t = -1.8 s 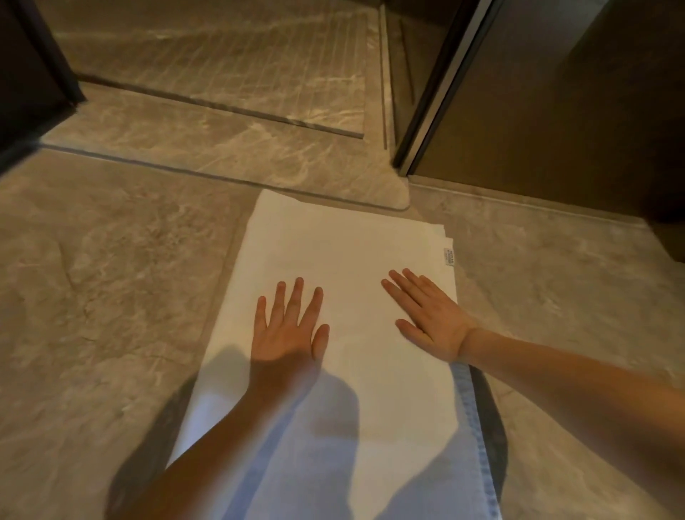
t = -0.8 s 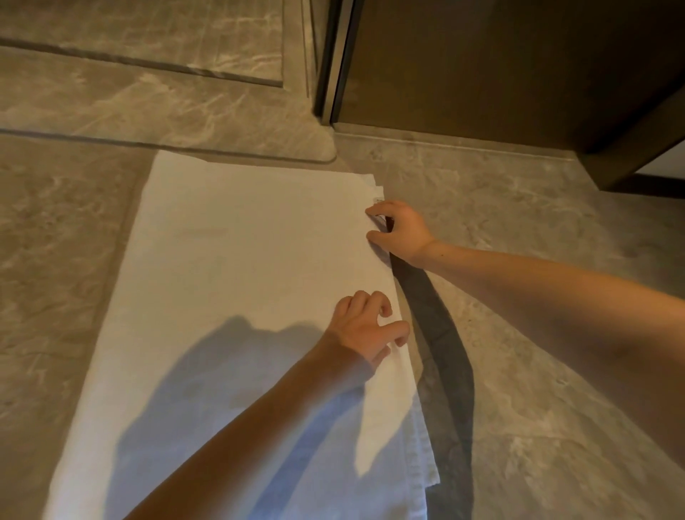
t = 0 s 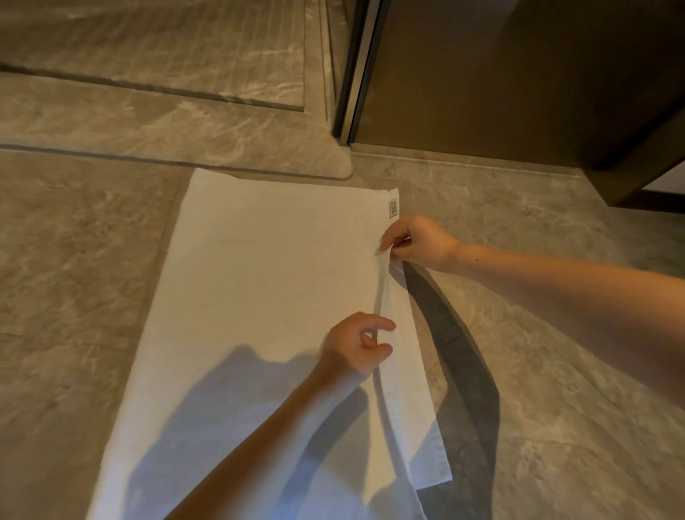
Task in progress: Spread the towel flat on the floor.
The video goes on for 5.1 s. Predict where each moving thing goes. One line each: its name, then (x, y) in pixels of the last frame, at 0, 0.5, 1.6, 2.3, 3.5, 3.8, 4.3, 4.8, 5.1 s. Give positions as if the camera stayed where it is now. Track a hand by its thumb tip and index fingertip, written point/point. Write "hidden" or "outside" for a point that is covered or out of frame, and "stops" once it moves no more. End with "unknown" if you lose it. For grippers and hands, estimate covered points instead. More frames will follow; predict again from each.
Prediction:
white towel: (276, 332) (268, 342) (220, 342) (131, 336) (119, 335) (139, 331) (163, 326) (156, 311) (148, 307)
left hand: (385, 346)/(394, 330) (325, 344)/(332, 299) (22, 383)/(11, 319) outside outside (68, 302)/(60, 262) (97, 296)/(99, 258) (60, 263)/(60, 230) (21, 246)/(29, 216)
right hand: (392, 252)/(382, 250) (348, 230)/(342, 228) (94, 219)/(95, 214) outside outside (127, 244)/(133, 213) (202, 261)/(204, 229) (204, 260)/(210, 229) (197, 262)/(208, 231)

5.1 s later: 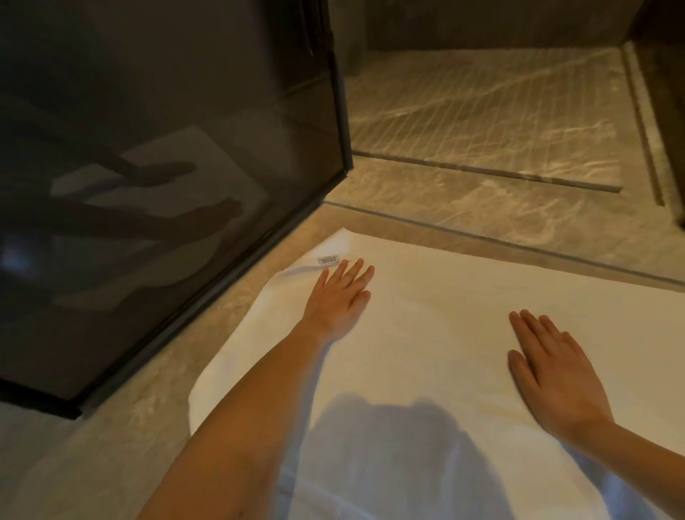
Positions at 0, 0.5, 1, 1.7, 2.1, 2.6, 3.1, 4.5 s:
white towel: (444, 375) (463, 401) (460, 394) (434, 359) (438, 355) (458, 389) (450, 366) (412, 366)
left hand: (365, 290)/(370, 266) (468, 351)/(469, 315) (418, 326)/(416, 292) (359, 305)/(362, 278) (329, 261)/(329, 240) (276, 342)/(302, 309) (242, 386)/(234, 340) (163, 430)/(151, 419)
right hand: (517, 352)/(517, 315) (515, 349)/(517, 313) (508, 345)/(512, 311) (387, 290)/(390, 263) (388, 290)/(392, 262) (387, 290)/(391, 265) (388, 277)/(394, 252) (250, 394)/(254, 353)

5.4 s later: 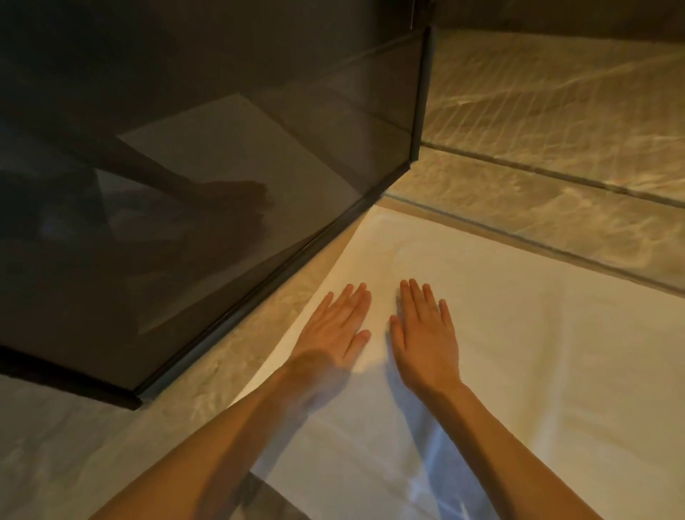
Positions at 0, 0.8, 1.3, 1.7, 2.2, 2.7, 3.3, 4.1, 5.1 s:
left hand: (364, 326)/(365, 290) (409, 265)/(409, 237) (407, 340)/(412, 309) (389, 359)/(392, 321) (348, 393)/(351, 347) (332, 389)/(335, 341) (468, 359)/(481, 324) (523, 296)/(532, 269) (462, 386)/(478, 347)
right hand: (396, 313)/(406, 279) (457, 318)/(474, 286) (458, 319)/(472, 289) (456, 319)/(471, 290) (457, 321)/(473, 292) (457, 320)/(472, 292) (604, 387)/(626, 358) (573, 309)/(583, 282) (519, 394)/(534, 355)

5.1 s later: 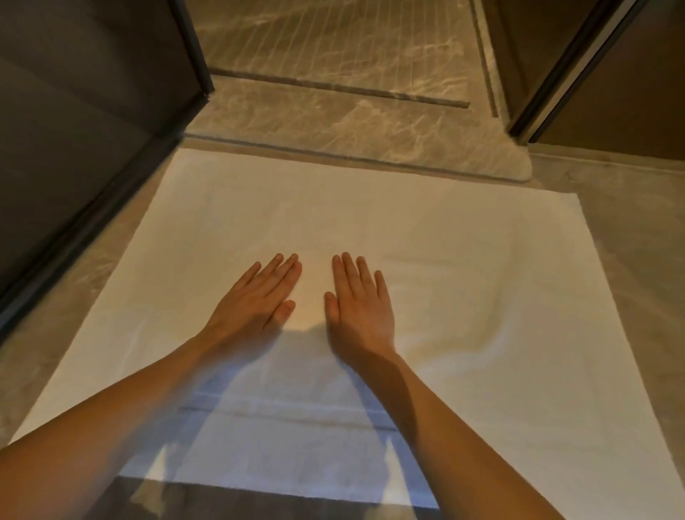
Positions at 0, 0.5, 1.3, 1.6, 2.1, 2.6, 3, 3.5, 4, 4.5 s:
left hand: (287, 300)/(297, 262) (297, 321)/(305, 282) (313, 356)/(323, 315) (450, 351)/(453, 310) (479, 372)/(486, 329) (460, 306)/(460, 267) (462, 311)/(467, 269) (465, 295)/(466, 256) (464, 293)/(467, 255) (400, 345)/(406, 309)
right hand: (334, 289)/(342, 253) (442, 319)/(456, 284) (516, 383)/(534, 347) (462, 345)/(474, 308) (648, 457)/(658, 420) (509, 335)/(514, 300) (593, 369)/(609, 339) (488, 289)/(493, 259) (569, 304)/(580, 277) (445, 346)/(444, 313)

